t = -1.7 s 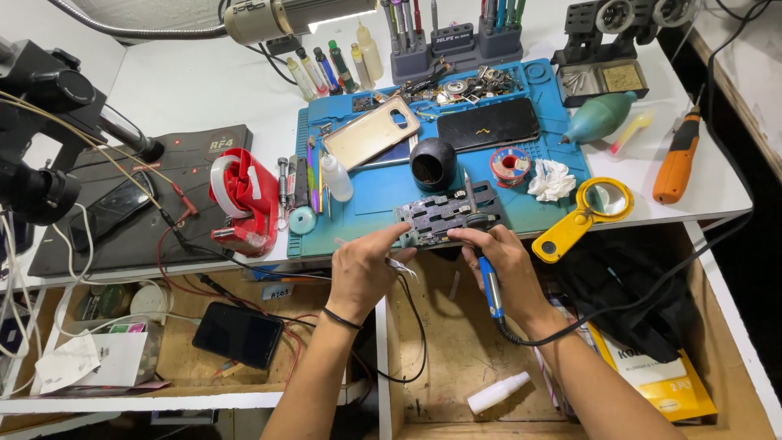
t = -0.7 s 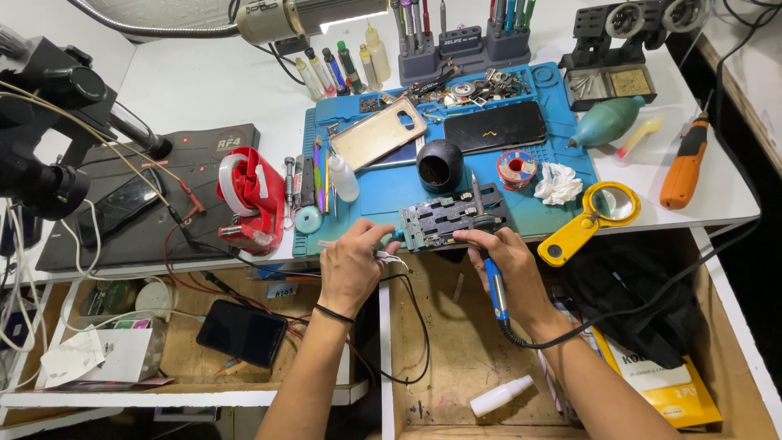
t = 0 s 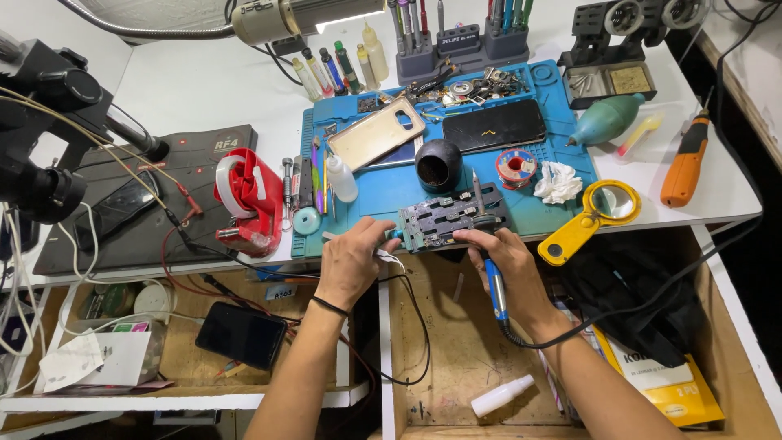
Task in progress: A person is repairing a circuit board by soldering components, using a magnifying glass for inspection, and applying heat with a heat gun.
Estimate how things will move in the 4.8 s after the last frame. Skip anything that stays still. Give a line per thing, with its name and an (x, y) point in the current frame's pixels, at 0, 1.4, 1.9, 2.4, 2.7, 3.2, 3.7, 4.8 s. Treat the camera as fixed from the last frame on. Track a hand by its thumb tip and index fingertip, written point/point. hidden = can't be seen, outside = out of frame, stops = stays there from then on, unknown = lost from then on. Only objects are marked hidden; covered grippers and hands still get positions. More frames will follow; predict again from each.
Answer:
blue-handled soldering iron: (489, 255) (487, 255) (487, 255) (487, 256) (487, 257) (535, 243) (506, 244) (498, 244)
right hand: (468, 251)/(456, 231) (468, 251)/(457, 232) (468, 251)/(455, 232) (470, 252)/(457, 233) (470, 253)/(455, 234) (510, 232)/(507, 211) (473, 245)/(481, 214) (472, 243)/(471, 218)

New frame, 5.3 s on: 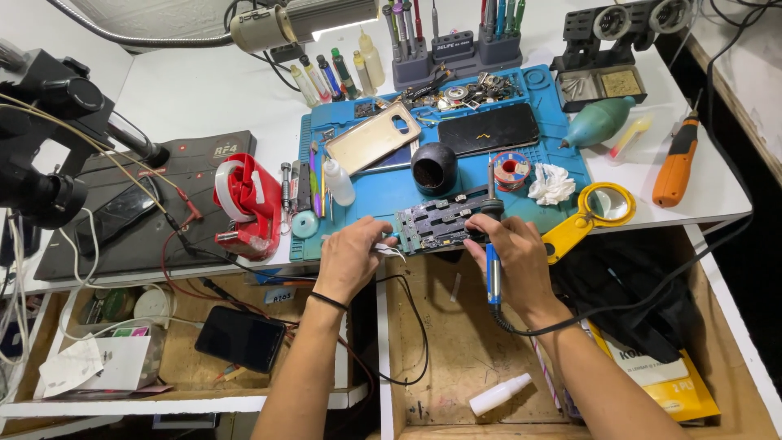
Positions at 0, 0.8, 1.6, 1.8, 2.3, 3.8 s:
blue-handled soldering iron: (492, 243) (502, 248) (552, 257) (552, 248) (522, 297) (498, 291)
curved metal tweezers: (371, 247) (332, 232) (331, 238) hidden hidden (375, 234)
left hand: (395, 240)/(391, 234) (345, 224)/(353, 212) (342, 223)/(364, 232) (357, 218)/(384, 200) (384, 232)/(388, 209) (384, 220)/(399, 228)
right hand: (468, 242)/(467, 219) (478, 252)/(478, 213) (546, 242)/(542, 223) (543, 231)/(544, 219) (509, 289)/(518, 282) (481, 285)/(489, 276)

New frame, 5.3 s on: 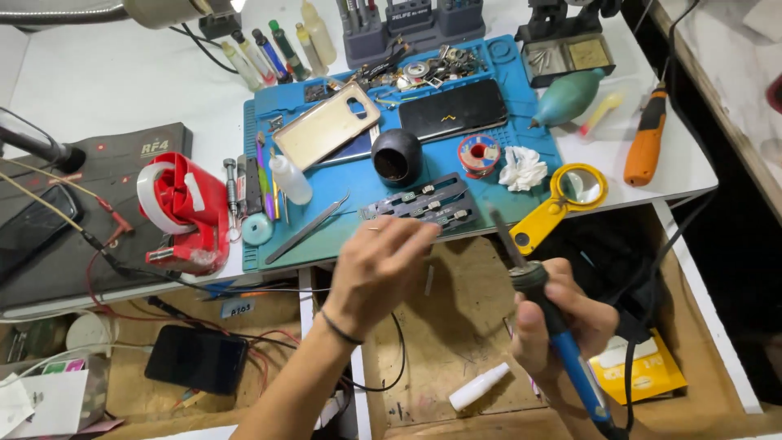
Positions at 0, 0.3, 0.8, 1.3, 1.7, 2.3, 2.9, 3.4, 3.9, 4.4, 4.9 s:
blue-handled soldering iron: (550, 318) (667, 286) (598, 301) (492, 288) (488, 289) (482, 286) (497, 272) (554, 281) (575, 266) (577, 266) (568, 266)
yellow magnifying glass: (558, 205) (562, 199) (381, 237) (373, 260) (373, 255) (373, 258) (347, 252) (473, 274) (508, 302) stops
gooseneck desk lamp: (195, 7) (195, 7) (195, 7) (195, 7) (195, 7) (195, 7) (195, 7) (195, 7) (195, 7) outside outside
left hand: (410, 237)/(432, 231) (570, 237)/(557, 209) (395, 260)/(365, 220) (375, 265)/(367, 242) (379, 261)/(368, 237) (381, 264)/(364, 238) (355, 262)/(335, 233) (464, 299)/(457, 262) (501, 338)/(482, 308) (201, 34)/outside outside/(126, 1)
right hand: (529, 308)/(554, 297) (664, 267)/(693, 262) (588, 287)/(611, 274) (469, 276)/(473, 270) (467, 280)/(473, 272) (466, 275)/(470, 271) (483, 275)/(491, 253) (572, 294)/(534, 264) (543, 278)/(559, 251) (546, 273)/(555, 250) (536, 274)/(546, 245)

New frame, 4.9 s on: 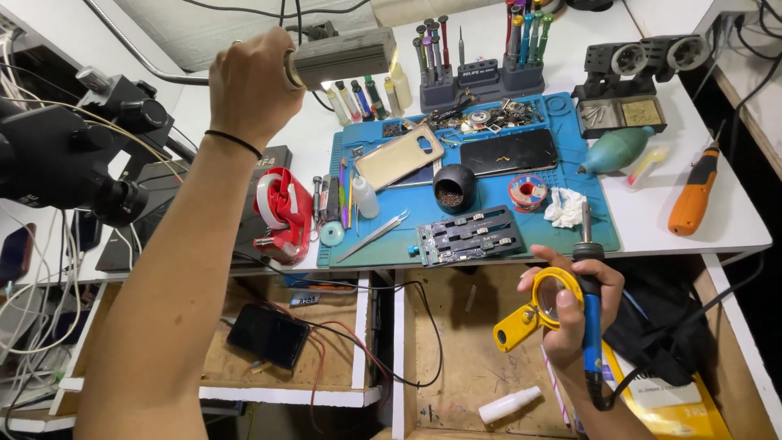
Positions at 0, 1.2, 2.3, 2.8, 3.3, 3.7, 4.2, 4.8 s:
gooseneck desk lamp: (318, 62) (298, 99) (304, 104) (308, 70) (316, 97) (316, 99) (304, 59) (317, 99)
left hand: (293, 60)/(284, 68) (265, 93)/(261, 92) (266, 101)/(277, 95) (275, 90)/(284, 75) (291, 98)/(298, 81) (295, 103)/(297, 88) (283, 72)/(300, 51) (296, 100)/(300, 73)

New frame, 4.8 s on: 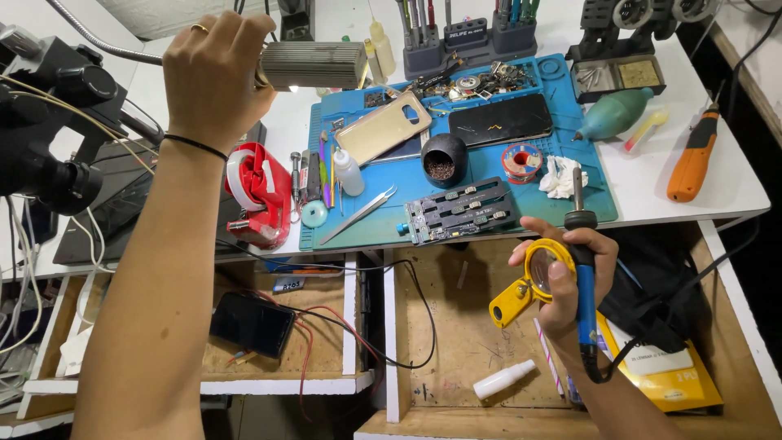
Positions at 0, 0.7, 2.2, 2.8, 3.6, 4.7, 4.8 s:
yellow magnifying glass: (529, 287) (529, 286) (529, 285) (529, 285) (526, 289) (395, 232) (401, 236)
gooseneck desk lamp: (285, 65) (289, 59) (270, 49) (275, 63) (282, 65) stops
left hand: (261, 67)/(262, 33) (267, 76)/(264, 51) (274, 52)/(256, 44) (276, 64)/(258, 28) (341, 231)/(365, 216) (406, 241)/(391, 220) (406, 249)/(399, 236)
right hand: (553, 263)/(564, 241) (554, 263)/(563, 240) (555, 261)/(567, 241) (553, 261)/(565, 241) (554, 266)/(566, 244) (575, 254)/(576, 222) (566, 253)/(564, 229)

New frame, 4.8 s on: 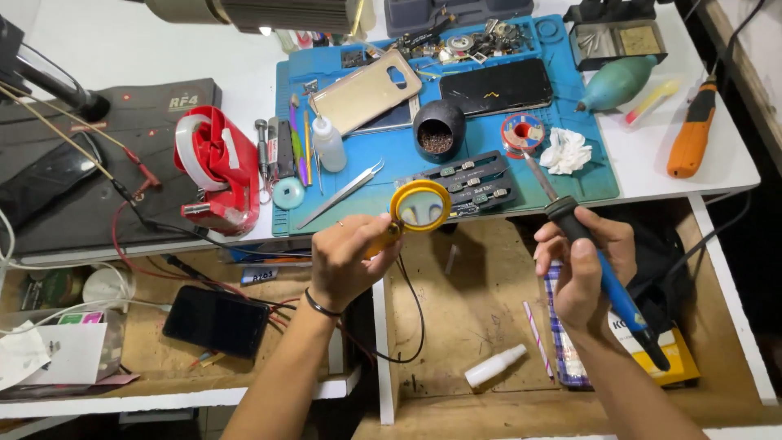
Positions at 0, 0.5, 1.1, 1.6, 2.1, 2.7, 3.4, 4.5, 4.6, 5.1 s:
blue-handled soldering iron: (588, 251) (553, 266) (543, 273) (540, 269) (543, 269) (540, 266) (550, 242) (510, 244) (503, 243) (526, 241)
yellow magnifying glass: (398, 225) (409, 234) (411, 239) (411, 238) (380, 234) (402, 236) (394, 230) (386, 223) stops
left hand: (404, 240)/(397, 226) (407, 242)/(403, 233) (406, 242)/(404, 236) (407, 241)/(405, 235) (396, 238)/(374, 231) (401, 234)/(388, 229) (406, 236)/(394, 211) (409, 228)/(382, 223) (409, 227)/(382, 222) (407, 226)/(387, 214)
right hand: (582, 244)/(578, 217) (547, 251)/(531, 245) (532, 266)/(517, 259) (530, 262)/(515, 255) (536, 260)/(522, 254) (531, 257)/(517, 248) (541, 247)/(525, 215) (482, 243)/(490, 222) (478, 243)/(486, 222) (496, 236)/(501, 224)

